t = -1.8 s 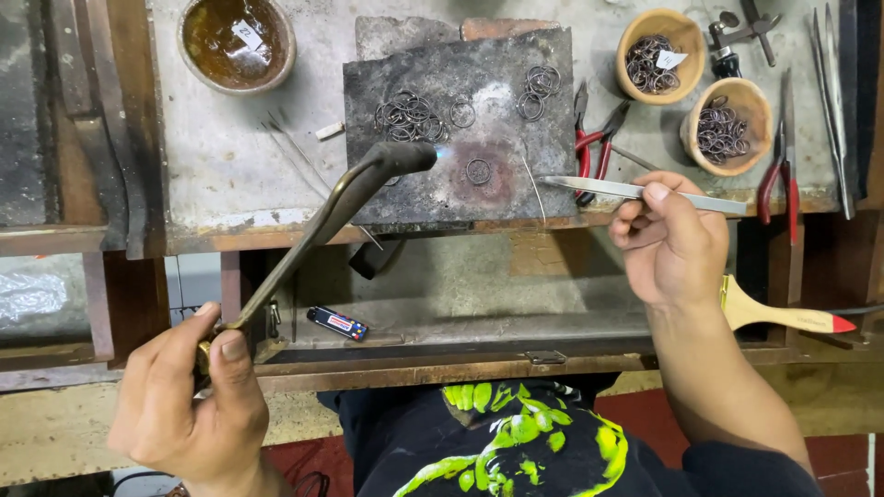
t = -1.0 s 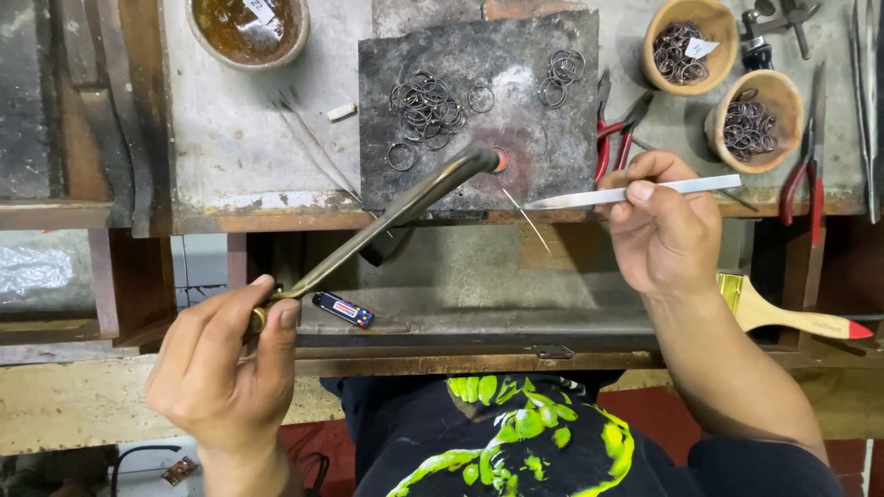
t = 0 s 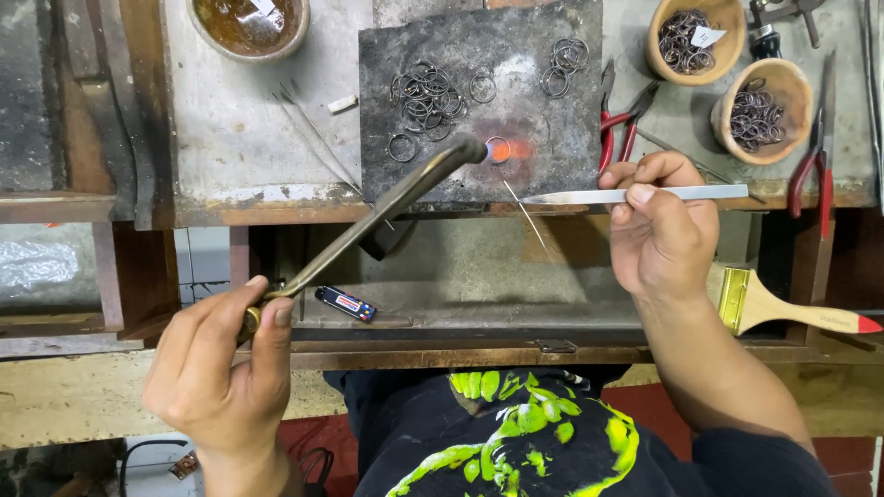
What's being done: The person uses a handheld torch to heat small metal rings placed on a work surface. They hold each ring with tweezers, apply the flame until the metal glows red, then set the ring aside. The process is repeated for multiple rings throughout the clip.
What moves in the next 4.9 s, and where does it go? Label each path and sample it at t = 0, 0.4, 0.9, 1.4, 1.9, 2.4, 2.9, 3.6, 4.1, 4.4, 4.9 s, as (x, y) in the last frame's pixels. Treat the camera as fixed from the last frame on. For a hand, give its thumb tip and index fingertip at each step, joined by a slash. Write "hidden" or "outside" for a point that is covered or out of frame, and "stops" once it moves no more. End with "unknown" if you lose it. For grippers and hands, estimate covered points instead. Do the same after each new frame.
brass gas torch: (362, 228) (388, 232) (373, 210) (376, 230) (373, 214) (366, 226) (369, 221) (373, 221) (364, 221) (333, 208) (357, 218)
steel tweezers: (635, 195) (634, 199) (635, 203) (636, 205) (636, 205) (633, 206) (629, 191) (628, 189) (673, 184) (654, 193) (605, 227)
thin solder wire: (526, 213) (523, 216) (522, 218) (523, 219) (522, 219) (515, 217) (510, 202) (510, 199) (551, 161) (523, 150) (523, 150)
left hand: (280, 298)/(259, 286) (310, 294)/(284, 280) (302, 273)/(278, 260) (300, 297)/(276, 283) (299, 279)/(275, 267) (279, 299)/(264, 276) (278, 295)/(264, 269) (282, 294)/(268, 266) (273, 294)/(260, 267) (256, 295)/(236, 266) (263, 297)/(246, 273)
right hand: (633, 191)/(642, 182) (635, 196)/(641, 187) (634, 199)/(642, 190) (633, 200)/(644, 191) (633, 202)/(645, 191) (631, 202)/(643, 194) (624, 188)/(637, 178) (624, 184)/(637, 174) (667, 168)/(687, 169) (656, 199)/(662, 187) (605, 228)/(615, 223)

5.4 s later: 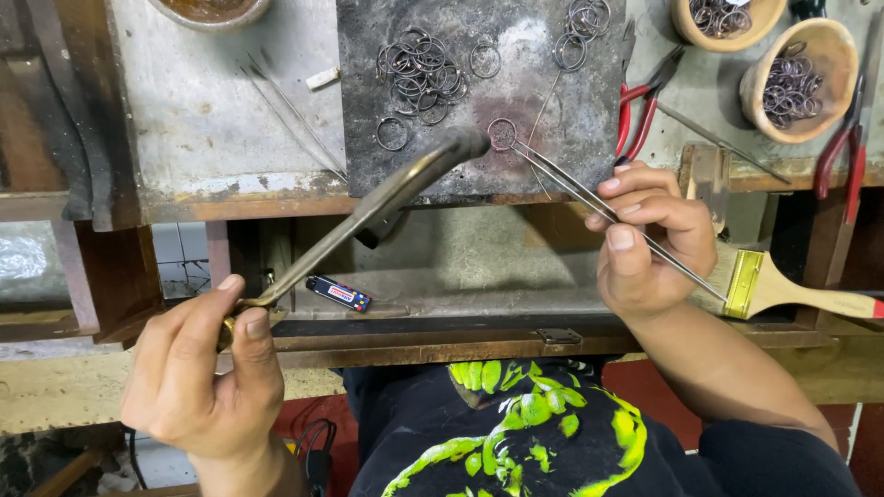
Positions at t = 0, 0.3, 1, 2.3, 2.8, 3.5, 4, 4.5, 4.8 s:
brass gas torch: (354, 222) (356, 226) (357, 230) (368, 232) (371, 229) (302, 210) (329, 221) (334, 222) (370, 221)
steel tweezers: (619, 222) (618, 223) (613, 228) (609, 229) (611, 231) (652, 204) (626, 206) (690, 174) (676, 191)
thin solder wire: (532, 134) (532, 134) (532, 134) (532, 134) (532, 134) (532, 134) (532, 134) (551, 146) (548, 188)
left hand: (248, 312)/(233, 280) (248, 314)/(232, 283) (250, 316)/(235, 287) (259, 310)/(245, 279) (264, 309)/(249, 276) (202, 326)/(184, 291) (234, 321)/(209, 294) (246, 311)/(223, 296) (277, 307)/(252, 289)
right hand: (622, 225)/(634, 218) (621, 225)/(632, 217) (613, 231)/(623, 226) (608, 230)/(617, 225) (607, 231)/(616, 227) (640, 199)/(654, 183) (609, 194)/(619, 177) (683, 168)/(679, 154) (666, 195)/(661, 175)

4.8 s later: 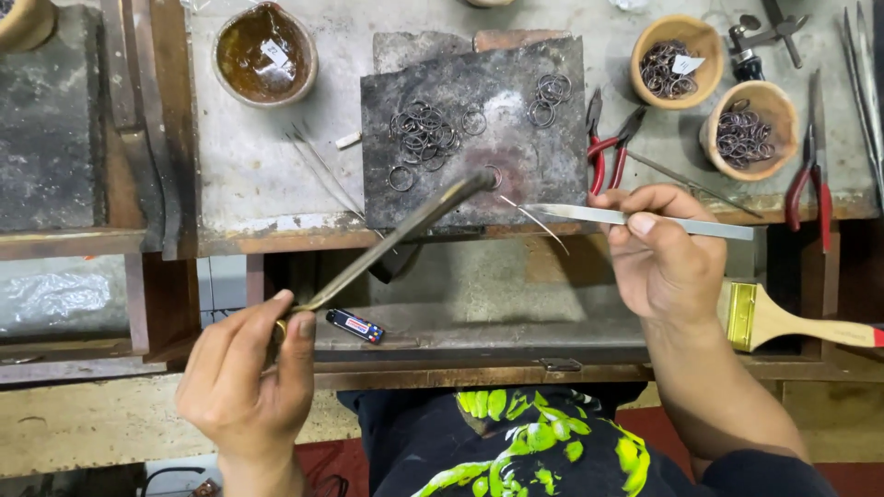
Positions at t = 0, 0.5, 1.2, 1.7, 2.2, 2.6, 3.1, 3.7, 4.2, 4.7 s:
steel tweezers: (641, 220) (626, 234) (621, 231) (616, 232) (618, 232) (617, 230) (618, 226) (617, 226) (617, 225) (652, 228)
thin solder wire: (536, 222) (523, 233) (515, 227) (515, 229) (515, 227) (518, 226) (517, 218) (521, 221) (521, 220) (543, 180)
right hand: (633, 223)/(627, 207) (616, 236)/(613, 225) (612, 231)/(608, 222) (609, 231)/(603, 224) (610, 231)/(605, 223) (612, 231)/(607, 220) (612, 226)/(606, 217) (611, 224)/(607, 216) (611, 223)/(606, 214) (636, 216)/(639, 211)

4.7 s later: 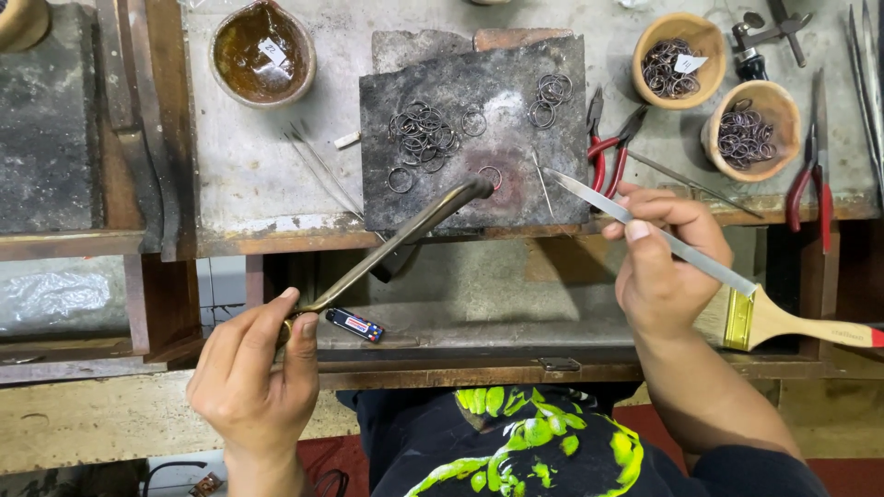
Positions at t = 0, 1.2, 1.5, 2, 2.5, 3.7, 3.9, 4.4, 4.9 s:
brass gas torch: (383, 250) (281, 233) (284, 234) (284, 233) (273, 231) (337, 252) stops
steel tweezers: (651, 231) (614, 215) (614, 205) (660, 187) (601, 190) (590, 290) (622, 249) (620, 198) (668, 213)
thin solder wire: (541, 182) (535, 201) stops
small metal ring: (474, 124) (474, 124) (474, 124) (474, 124) (474, 124) (489, 197) (489, 198) (485, 197) (483, 188)
left hand: (311, 317)/(290, 297) (219, 339)/(208, 314) (224, 336)/(213, 311) (226, 335)/(214, 311) (217, 337)/(202, 314) (266, 332)/(247, 313) (266, 334)/(248, 315) (260, 342)/(244, 322) (262, 342)/(244, 319)
right hand: (635, 219)/(638, 213) (602, 205)/(599, 199) (605, 200)/(602, 192) (652, 183)/(663, 170) (585, 186)/(589, 171) (565, 298)/(571, 281) (607, 252)/(607, 239) (583, 202)/(584, 186) (637, 196)/(622, 191)

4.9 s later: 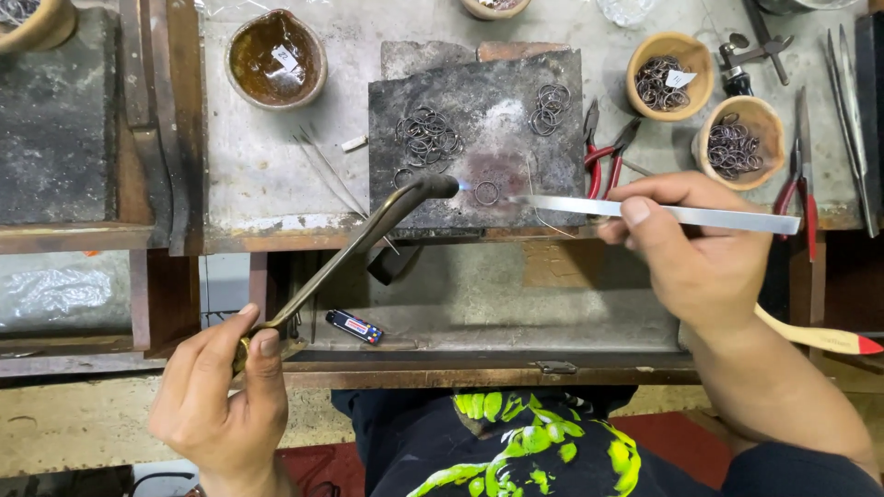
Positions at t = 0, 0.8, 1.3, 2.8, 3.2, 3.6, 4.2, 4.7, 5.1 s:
brass gas torch: (341, 254) (336, 259) (313, 253) (358, 251) (374, 246) (377, 251) (359, 246) (367, 258) (357, 251)
steel tweezers: (660, 214) (628, 223) (619, 204) (645, 225) (627, 219) (616, 235) (609, 238) stops
thin solder wire: (532, 203) (532, 203) (532, 203) (529, 190) (529, 218) (517, 232) (511, 234) stops
left hand: (267, 333)/(249, 311) (261, 332)/(249, 312) (242, 338)/(226, 316) (282, 323)/(266, 305) (301, 313)/(281, 302) (305, 316)/(284, 308) (292, 318)/(269, 307) (302, 329)/(280, 317) (291, 330)/(267, 315)
right hand: (631, 197)/(617, 194) (605, 223)/(602, 213) (587, 203)/(593, 187) (638, 216)/(638, 208) (629, 218)/(629, 208) (613, 240)/(612, 229) (603, 244)/(606, 235) stops

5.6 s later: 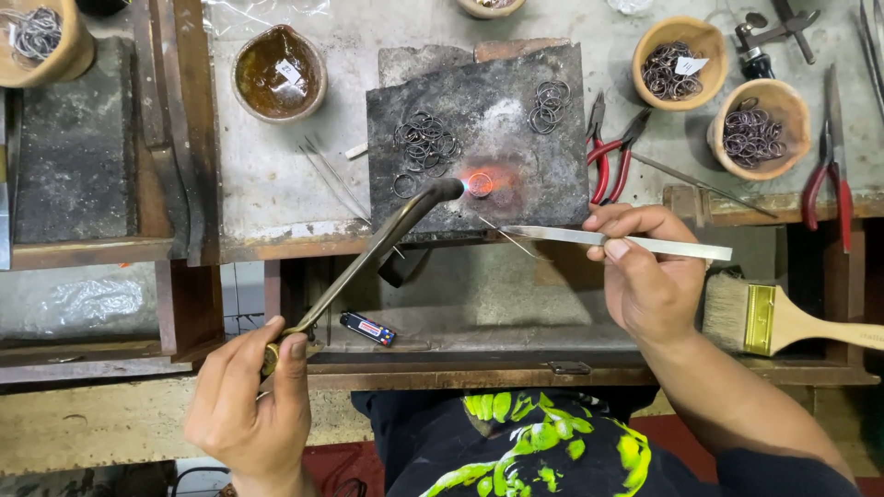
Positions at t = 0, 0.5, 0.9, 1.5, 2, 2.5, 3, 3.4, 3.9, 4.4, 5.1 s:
brass gas torch: (360, 258) (374, 267) (356, 263) (362, 263) (371, 265) (381, 260) (385, 259) (386, 259) (387, 261) (265, 245) (280, 251)
steel tweezers: (617, 242) (616, 241) (614, 231) (617, 219) (617, 220) (617, 218) (617, 219) (651, 219) (636, 232) (611, 237) (595, 224)
thin solder wire: (507, 236) (507, 236) (509, 229) (511, 221) (513, 221) (515, 222) (516, 222) (539, 189) (528, 192) (540, 216) (540, 216)
left hand: (297, 334)/(277, 324) (307, 336)/(291, 325) (288, 341)/(273, 320) (288, 341)/(275, 317) (300, 337)/(285, 314) (309, 331)/(294, 313) (314, 325)/(299, 307) (314, 327)/(299, 307) (317, 327)/(301, 309) (225, 350)/(206, 325) (230, 354)/(213, 331)
right hand: (611, 246)/(614, 235) (611, 245)/(613, 237) (613, 234)/(613, 225) (614, 221)/(614, 215) (615, 220)/(615, 213) (615, 221)/(616, 212) (614, 221)/(618, 213) (646, 217)/(654, 212) (625, 231)/(632, 222) (595, 242)/(606, 224) (575, 222)/(585, 214)

